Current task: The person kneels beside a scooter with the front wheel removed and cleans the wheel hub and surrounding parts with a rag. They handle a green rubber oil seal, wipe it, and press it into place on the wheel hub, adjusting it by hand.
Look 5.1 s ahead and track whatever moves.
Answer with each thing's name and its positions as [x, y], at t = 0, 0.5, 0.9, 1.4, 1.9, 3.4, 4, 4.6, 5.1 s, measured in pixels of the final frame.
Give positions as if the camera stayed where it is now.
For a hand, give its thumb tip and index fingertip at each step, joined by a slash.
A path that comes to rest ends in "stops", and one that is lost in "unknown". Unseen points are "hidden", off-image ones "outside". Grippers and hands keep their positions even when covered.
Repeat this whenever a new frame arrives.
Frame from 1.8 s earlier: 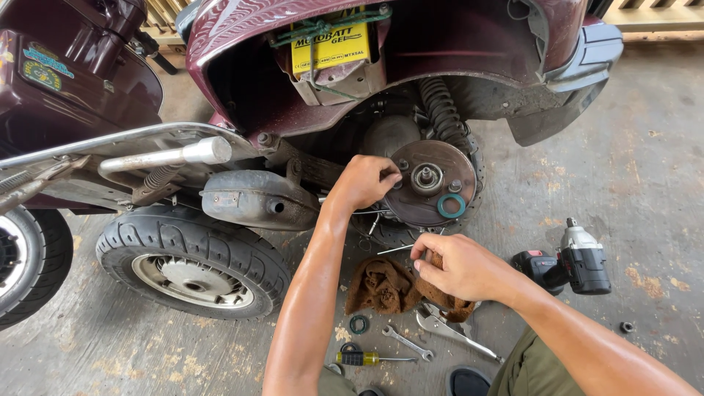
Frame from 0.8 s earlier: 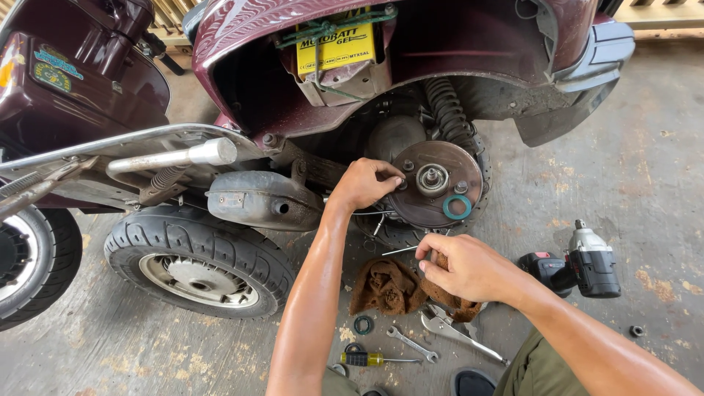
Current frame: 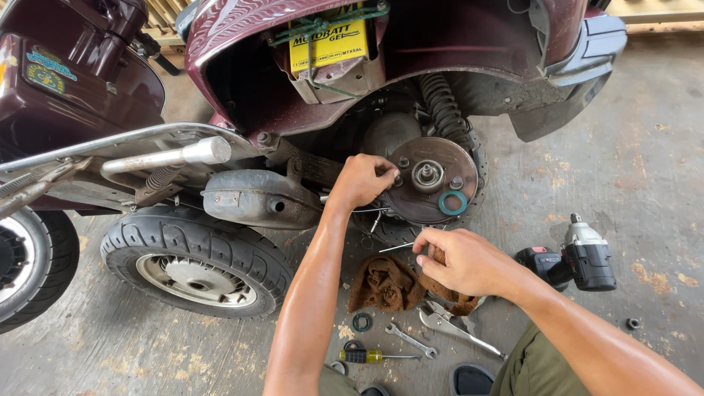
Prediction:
left hand: [392, 175]/[394, 172] [397, 175]/[395, 171] [398, 174]/[396, 170] [400, 175]/[396, 172] [391, 177]/[394, 173] [390, 172]/[393, 169] [391, 173]/[392, 173] [392, 175]/[388, 177] [371, 254]/[380, 240]

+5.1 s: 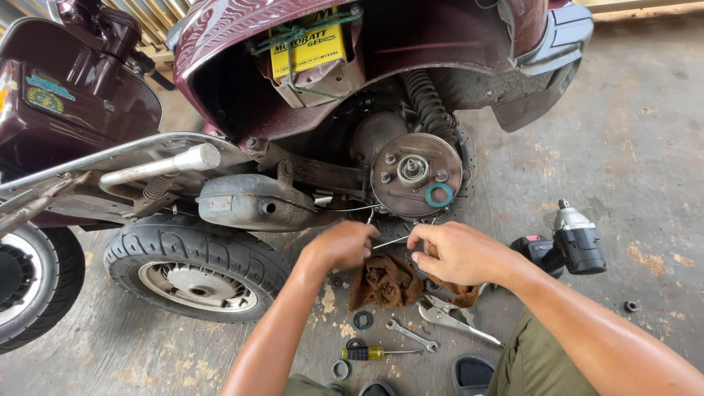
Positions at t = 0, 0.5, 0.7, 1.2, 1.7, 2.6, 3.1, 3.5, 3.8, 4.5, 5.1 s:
green rubber oil seal: [439, 195] [439, 195] [439, 195] [436, 196] [472, 170] [503, 184] [450, 200] [412, 218] [393, 213] [401, 228] [406, 228]
orange-brown rag: [454, 289] [427, 272] [410, 257] [384, 230] [479, 252] [506, 223] [504, 211] stops
left hand: [366, 253]/[374, 239] [441, 286]/[426, 289] [381, 275]/[391, 247] [377, 252]/[377, 233] [438, 267]/[455, 243] [516, 238]/[499, 213] [424, 229]/[431, 204] [404, 224]/[410, 217] [397, 233]/[393, 226] [396, 252]/[375, 187] [400, 251]/[393, 194]
right hand: [423, 254]/[413, 251] [405, 238]/[402, 237] [430, 215]/[441, 195] [432, 210]/[444, 195] [471, 183]/[473, 160] [499, 200]/[500, 161] [456, 225]/[453, 182] [429, 238]/[418, 203] [419, 222]/[416, 202] [401, 257]/[392, 219] [421, 215]/[398, 216]

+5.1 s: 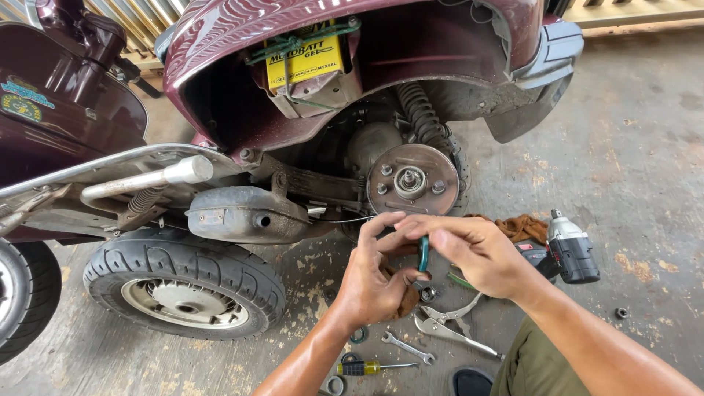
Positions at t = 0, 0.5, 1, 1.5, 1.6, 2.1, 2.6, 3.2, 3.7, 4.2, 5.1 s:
green rubber oil seal: [424, 254] [425, 252] [421, 244] [421, 233] [420, 235] [422, 239] [424, 241] [423, 249] [419, 253] [430, 265] [440, 250]
left hand: [410, 274]/[405, 215] [432, 276]/[375, 218] [437, 267]/[389, 207] [420, 254]/[411, 206] [413, 252]/[413, 210] [405, 245]/[421, 216] [405, 246]/[414, 220] [411, 243]/[413, 243] [406, 242]/[411, 246] [406, 251]/[415, 259] [387, 169]/[383, 169]
right hand: [436, 239]/[411, 238] [437, 276]/[420, 233] [441, 253]/[431, 226] [437, 240]/[424, 218] [438, 238]/[423, 219] [440, 249]/[430, 233] [441, 248]/[429, 233] [435, 245]/[424, 237] [434, 255]/[418, 243] [434, 286]/[423, 251] [443, 271]/[433, 238]

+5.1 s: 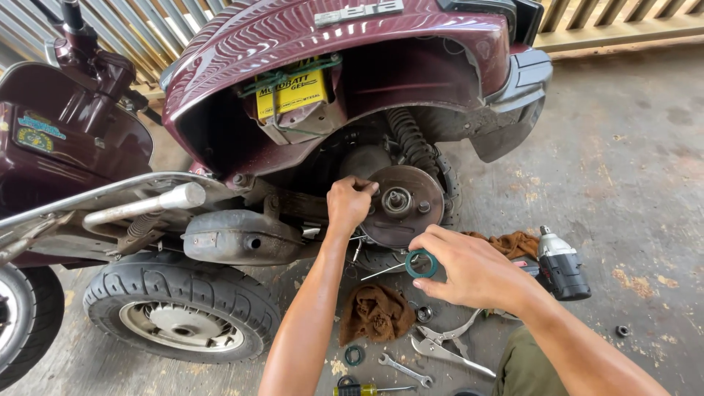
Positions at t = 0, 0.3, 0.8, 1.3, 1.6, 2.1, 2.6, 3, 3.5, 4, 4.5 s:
green rubber oil seal: [420, 264] [421, 264] [420, 257] [426, 261] [426, 262] [432, 268] [443, 274] [442, 273] [439, 277] [451, 268] [467, 226]
left hand: [373, 187]/[369, 188] [369, 181]/[365, 184] [338, 215]/[346, 190] [340, 226]/[356, 199] [338, 230]/[362, 201] [338, 225]/[357, 195] [324, 212]/[330, 212] [351, 222]/[351, 220] [361, 215]/[356, 218] [381, 247]/[382, 228] [404, 262]/[400, 234]
right hand: [424, 284]/[413, 252] [425, 285]/[415, 250] [425, 279]/[416, 246] [433, 282]/[420, 246] [431, 285]/[418, 248] [437, 289]/[426, 258] [445, 297]/[435, 262] [446, 297]/[434, 261] [443, 300]/[431, 265] [454, 289]/[443, 259] [462, 245]/[464, 213]

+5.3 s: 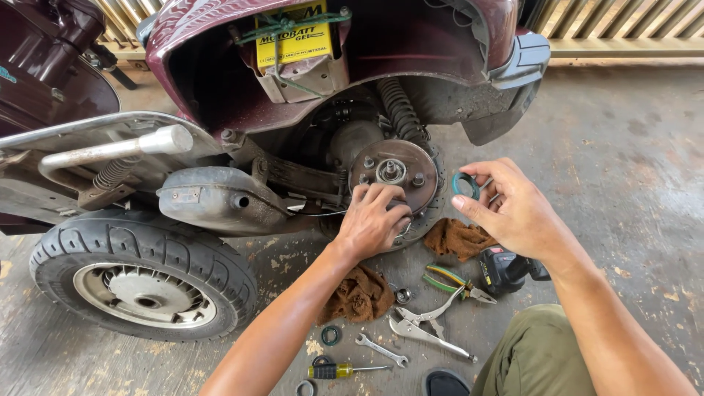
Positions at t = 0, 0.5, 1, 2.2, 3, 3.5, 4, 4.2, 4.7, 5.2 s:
green rubber oil seal: [465, 187] [468, 183] [462, 188] [457, 187] [454, 189] stops
left hand: [408, 218]/[405, 212] [369, 172]/[374, 153] [340, 169]/[338, 150] [370, 181]/[369, 169] [369, 178]/[370, 172] [367, 180]/[367, 176] [365, 178]/[367, 173] [367, 178]/[370, 174] [368, 177]/[368, 170] [367, 183]/[364, 175]
right hand: [458, 204]/[463, 171] [461, 199]/[466, 166] [460, 210]/[461, 159] [460, 206]/[456, 165] [459, 209]/[454, 167] [456, 210]/[451, 168] [456, 214]/[450, 173] stops

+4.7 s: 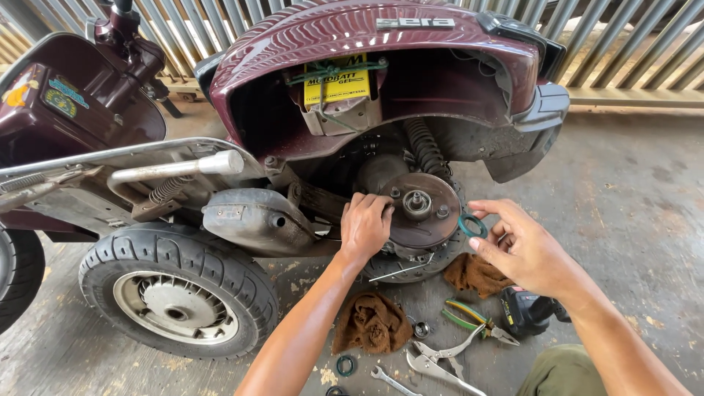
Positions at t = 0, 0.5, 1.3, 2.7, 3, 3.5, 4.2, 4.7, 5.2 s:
green rubber oil seal: [472, 227] [473, 227] [417, 204] [415, 206] stops
left hand: [392, 207]/[391, 201] [389, 213]/[387, 206] [365, 191]/[365, 186] [402, 213]/[401, 200] [403, 212]/[403, 200] [393, 198]/[392, 187] [403, 225]/[405, 201] [374, 263]/[375, 244] [387, 287]/[392, 271]
right hand: [476, 246]/[472, 207] [472, 245]/[470, 209] [417, 219]/[412, 187] [423, 214]/[416, 196] [422, 216]/[417, 196] [441, 197]/[428, 185] [451, 217]/[440, 200] [411, 289]/[399, 279] [446, 300]/[430, 285]

